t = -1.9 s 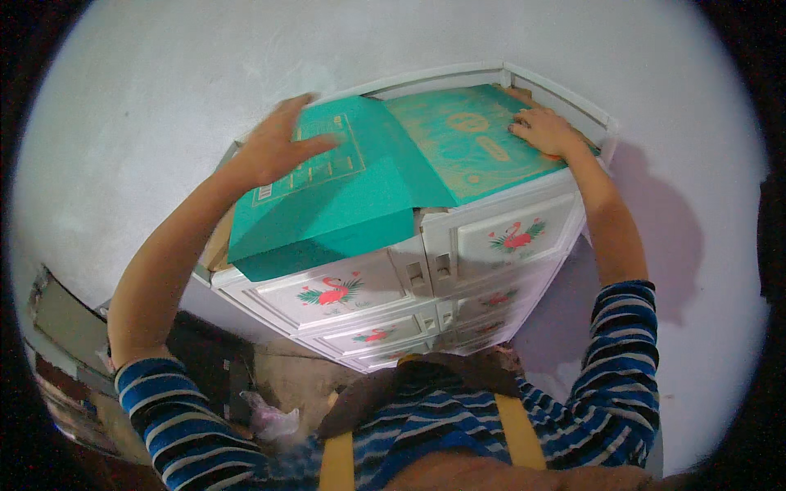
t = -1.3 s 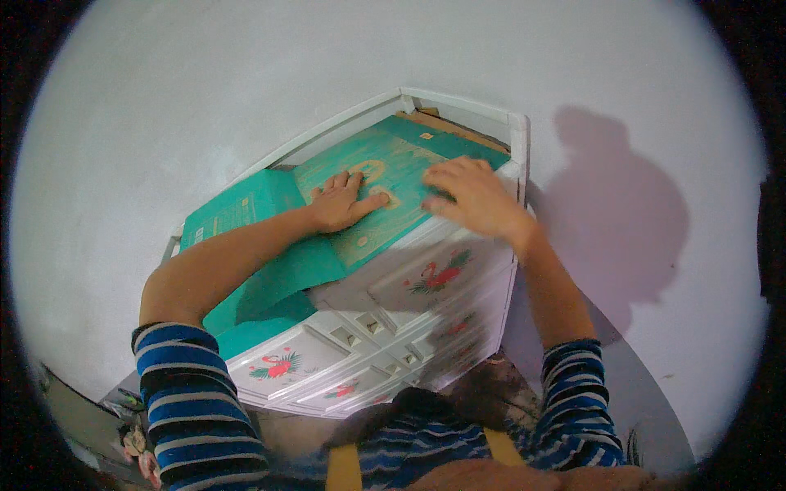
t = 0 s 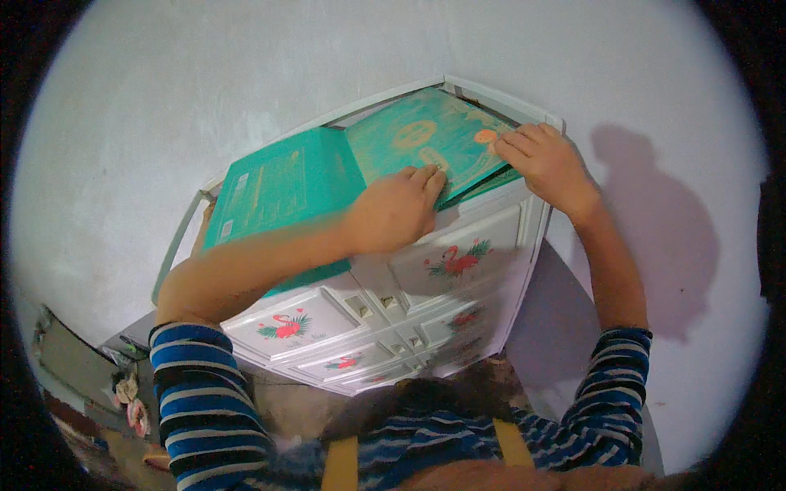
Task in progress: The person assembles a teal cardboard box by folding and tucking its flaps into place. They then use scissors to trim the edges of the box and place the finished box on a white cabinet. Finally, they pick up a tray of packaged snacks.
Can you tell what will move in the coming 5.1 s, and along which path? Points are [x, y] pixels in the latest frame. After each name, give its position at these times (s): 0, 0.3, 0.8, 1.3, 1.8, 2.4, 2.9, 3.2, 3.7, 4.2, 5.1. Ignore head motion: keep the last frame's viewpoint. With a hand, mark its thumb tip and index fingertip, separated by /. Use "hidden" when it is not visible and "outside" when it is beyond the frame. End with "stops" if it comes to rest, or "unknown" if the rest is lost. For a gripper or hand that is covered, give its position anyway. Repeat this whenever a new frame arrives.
teal cardboard box tray: [301, 277] [301, 277] [301, 277] [301, 277] [301, 277] [301, 277] [288, 255] [283, 254] [264, 248] [260, 223] [250, 227]
printed teal cardboard sheet: [362, 166] [360, 174] [357, 183] [312, 197] [298, 197] [305, 196] [301, 194] [310, 190] [318, 191] [317, 180] [311, 180]
left hand: [429, 217]/[442, 175] [416, 228]/[432, 189] [350, 203]/[357, 149] [339, 411]/[337, 401] [360, 454]/[358, 446] [315, 407]/[308, 392] [240, 289]/[206, 268] [229, 273]/[192, 254] [184, 283]/[188, 269] [324, 226]/[314, 208] [317, 243]/[301, 220]
right hand: [519, 160]/[501, 146] [516, 182]/[501, 167] [500, 196]/[495, 171] [426, 226]/[413, 196] [349, 221]/[344, 186] [357, 236]/[350, 204] [357, 227]/[346, 202] [348, 230]/[346, 208] [348, 214]/[348, 197] [346, 209]/[346, 192] [317, 194]/[312, 176]

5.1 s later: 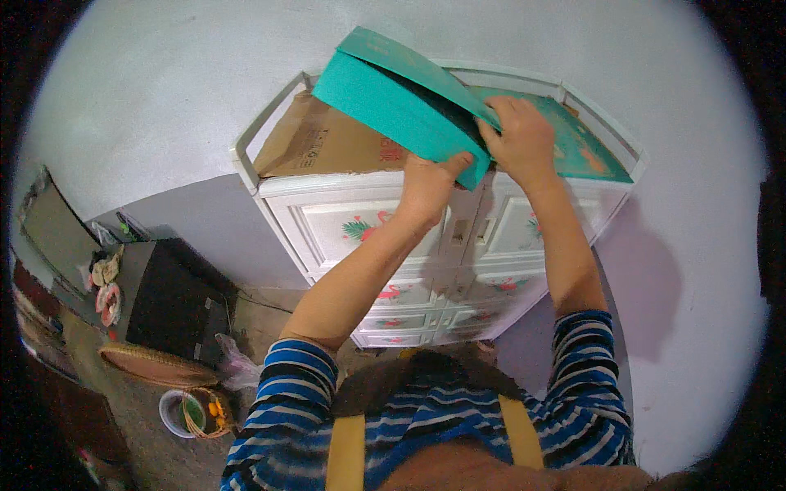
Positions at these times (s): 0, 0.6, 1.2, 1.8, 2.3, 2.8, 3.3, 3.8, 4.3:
teal cardboard box tray: [395, 117] [406, 106] [398, 97] [392, 85] [410, 88] [414, 109] [400, 126] [406, 133] [408, 152]
printed teal cardboard sheet: [479, 104] [473, 78] [497, 63] [500, 55] [504, 104] [484, 72] [474, 45] [475, 52] [496, 57]
left hand: [471, 156]/[458, 132] [475, 164]/[468, 148] [444, 162]/[439, 148] [420, 154]/[415, 144] outside [379, 32]/[374, 41] [365, 49]/[364, 57] [370, 64]/[372, 52] [423, 88]/[427, 72]
right hand: [487, 117]/[490, 101] [418, 23]/[404, 1] outside outside [449, 2]/[447, 1] [458, 14]/[458, 3] outside [466, 6]/outside outside

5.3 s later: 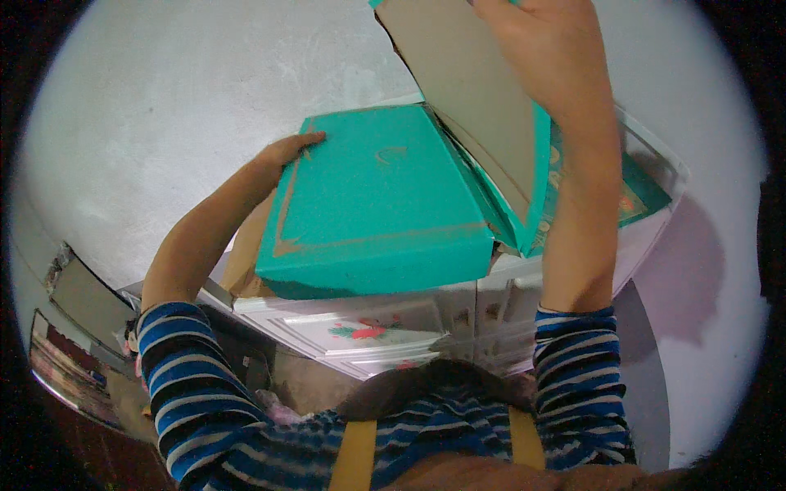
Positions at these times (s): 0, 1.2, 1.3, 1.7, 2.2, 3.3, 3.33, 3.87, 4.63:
teal cardboard box tray: [375, 196] [110, 357] [105, 372] [120, 371] [135, 346] [196, 383] [200, 385] [293, 434] [292, 438]
printed teal cardboard sheet: [497, 123] [472, 185] [458, 189] [466, 192] [468, 183] [427, 187] stops
left hand: [322, 136]/[321, 152] [71, 377]/[74, 359] [86, 393]/[88, 376] [113, 388]/[114, 374] [121, 402]/[120, 386] [167, 442]/[168, 425] [175, 446]/[176, 428] [256, 480]/[259, 474] outside
right hand: outside [370, 297]/[350, 246] [363, 296]/[351, 251] [348, 287]/[350, 273] [343, 295]/[333, 253] [389, 367]/[357, 332] [369, 390]/[336, 355] [352, 434]/[347, 422] [378, 422]/[364, 409]

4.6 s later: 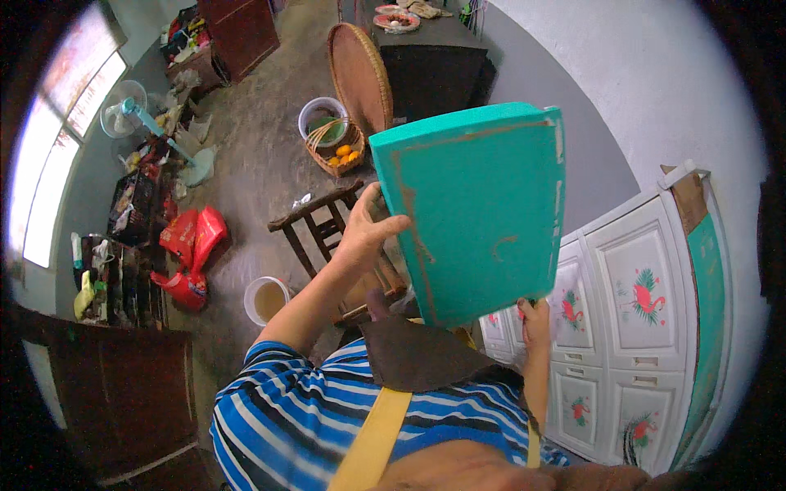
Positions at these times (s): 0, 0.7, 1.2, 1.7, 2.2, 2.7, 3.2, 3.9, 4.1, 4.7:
teal cardboard box tray: [476, 211] [415, 206] [425, 197] [393, 247] [404, 256] [415, 263] [399, 260] [419, 230] [404, 240] [380, 333]
left hand: [410, 217]/[401, 181] [391, 273]/[397, 265] [389, 277]/[398, 266] [446, 177]/[449, 166] [483, 207]/[472, 192] [480, 208]/[476, 201] [454, 196]/[447, 182] [444, 312]/[449, 307] [435, 323]/[442, 314] [428, 356]/[425, 347]
right hand: [521, 300]/[526, 281] [531, 254]/[526, 237] [498, 247]/[500, 230] [481, 253]/[486, 231] [479, 260]/[483, 243] [488, 249]/[489, 247] [468, 289]/[478, 290] [479, 267]/[476, 263] [468, 278]/[464, 272] [440, 352]/[436, 345]

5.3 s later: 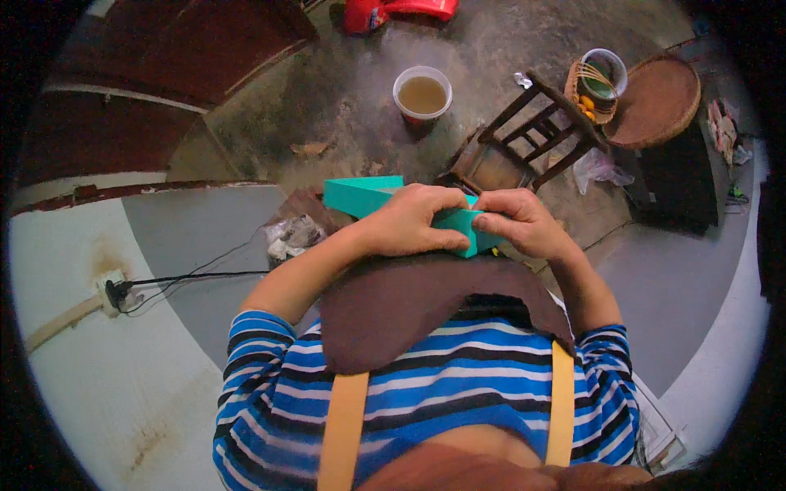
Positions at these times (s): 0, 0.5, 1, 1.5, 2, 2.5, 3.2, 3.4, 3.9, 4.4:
teal cardboard box tray: [393, 203] [282, 165] [257, 71] [194, 67] [149, 91] [142, 143] [135, 162] [145, 176] [149, 227] [156, 235]
left hand: [460, 245]/[462, 215] [348, 195]/[337, 175] [260, 150]/[260, 150] [256, 121]/[262, 124] [159, 102]/[158, 108] [132, 150]/[137, 151] [145, 149]/[142, 153] [148, 160]/[146, 164] [144, 197]/[140, 205] [158, 228]/[161, 229]
right hand: [477, 223]/[478, 225] [347, 171]/[364, 172] [294, 7]/[298, 16] outside [196, 21]/[193, 34] [182, 62]/[182, 70] [123, 149]/[134, 150] [125, 167]/[133, 168] [138, 218]/[149, 218] [143, 226]/[148, 225]

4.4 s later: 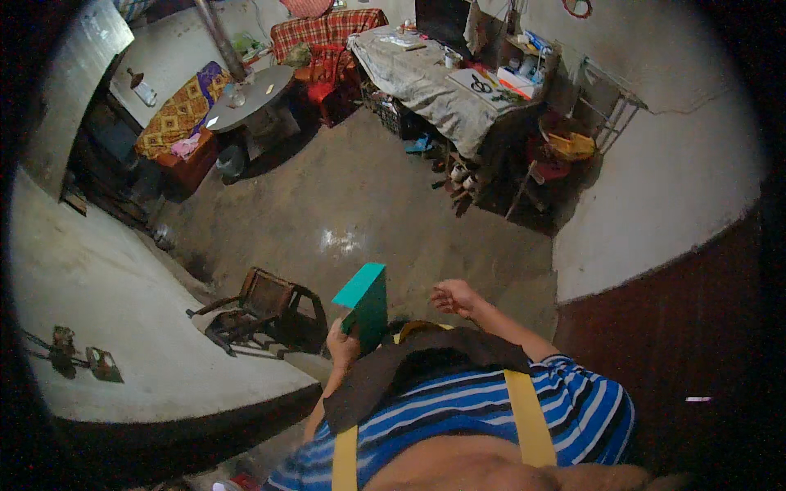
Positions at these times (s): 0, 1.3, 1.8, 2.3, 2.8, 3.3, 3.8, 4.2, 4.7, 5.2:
teal cardboard box tray: [365, 304] [397, 181] [406, 162] [403, 181] [390, 179] [391, 169] [361, 173] [377, 168] [384, 208] [392, 193]
black scissors: [483, 85] [483, 85] [477, 81] [488, 76] [466, 79] [416, 126] [414, 123] [421, 119] [446, 138] [431, 149]
left hand: [357, 323]/[354, 323] [414, 201]/[406, 195] [431, 184]/[426, 178] [402, 200]/[398, 199] [402, 194]/[399, 194] [446, 170]/[447, 160] [425, 196]/[400, 209] [419, 185]/[420, 185] [430, 215]/[430, 218] [428, 198]/[432, 202]
right hand: [438, 282]/[434, 287] [484, 102]/[488, 102] [480, 93]/[485, 89] [489, 80]/[492, 81] [463, 101]/[451, 99] [394, 141]/[393, 158] [406, 156]/[399, 160] [409, 147]/[401, 151] [461, 171]/[461, 180] [448, 179]/[454, 188]

